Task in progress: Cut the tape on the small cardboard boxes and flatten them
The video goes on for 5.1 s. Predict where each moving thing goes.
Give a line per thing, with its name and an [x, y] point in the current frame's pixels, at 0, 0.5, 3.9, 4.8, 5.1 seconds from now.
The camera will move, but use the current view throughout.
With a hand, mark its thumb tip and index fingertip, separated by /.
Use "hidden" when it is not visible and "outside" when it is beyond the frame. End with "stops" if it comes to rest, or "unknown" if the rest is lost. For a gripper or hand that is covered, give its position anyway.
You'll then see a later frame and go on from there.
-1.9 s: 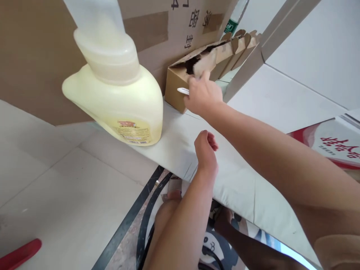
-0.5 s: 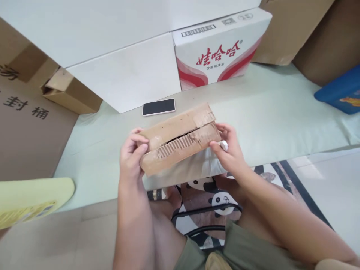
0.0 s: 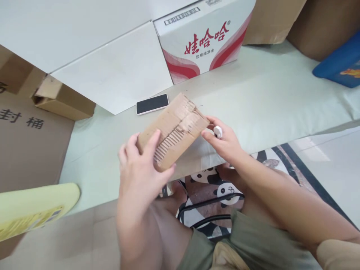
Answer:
small brown cardboard box: [172, 133] [146, 129] hidden [157, 120] [156, 119]
white utility knife: [217, 132] [227, 127] [232, 140] [229, 145] [228, 143]
left hand: [174, 166]/[157, 134] [118, 152]/[132, 142] unknown
right hand: [202, 130]/[200, 122] [239, 115]/[213, 124] [217, 134]/[209, 134] [209, 141]/[205, 139] [208, 140]/[205, 139]

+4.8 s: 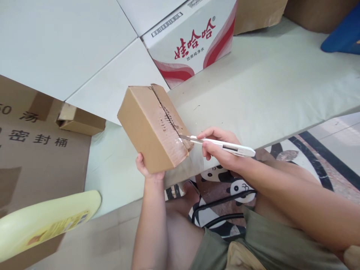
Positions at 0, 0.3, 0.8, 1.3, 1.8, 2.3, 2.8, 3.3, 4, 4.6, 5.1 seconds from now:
small brown cardboard box: [154, 127] [153, 127] [159, 131] [157, 129] [159, 130] [158, 133] [160, 134] [160, 132] stops
white utility knife: [220, 146] [219, 144] [220, 145] [226, 140] [225, 143] [227, 142] [224, 144] [223, 148] stops
right hand: [200, 144]/[197, 142] [200, 143]/[197, 142] [200, 143]/[198, 145] [208, 136]/[205, 139] [204, 142]/[202, 144] [205, 141]/[204, 147] [204, 143]/[202, 148] [201, 147]/[200, 148] [201, 147]/[201, 149] [201, 146]/[199, 147] [201, 146]/[198, 146]

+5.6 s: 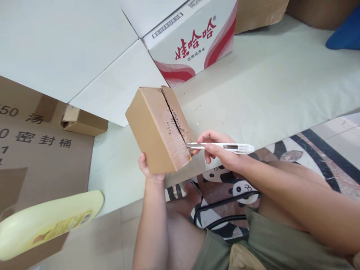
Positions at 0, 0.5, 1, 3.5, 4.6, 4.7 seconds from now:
small brown cardboard box: [161, 129] [161, 129] [161, 130] [169, 134] stops
white utility knife: [222, 147] [223, 146] [226, 144] [223, 129] stops
left hand: [141, 153]/[151, 140] [141, 153]/[150, 143] [141, 153]/[150, 143] [144, 150]/[155, 148] [132, 153]/[145, 144] [132, 154]/[145, 145]
right hand: [202, 146]/[199, 145] [203, 145]/[200, 145] [208, 143]/[203, 144] [212, 130]/[209, 126] [209, 130]/[207, 128] [208, 131]/[207, 128]

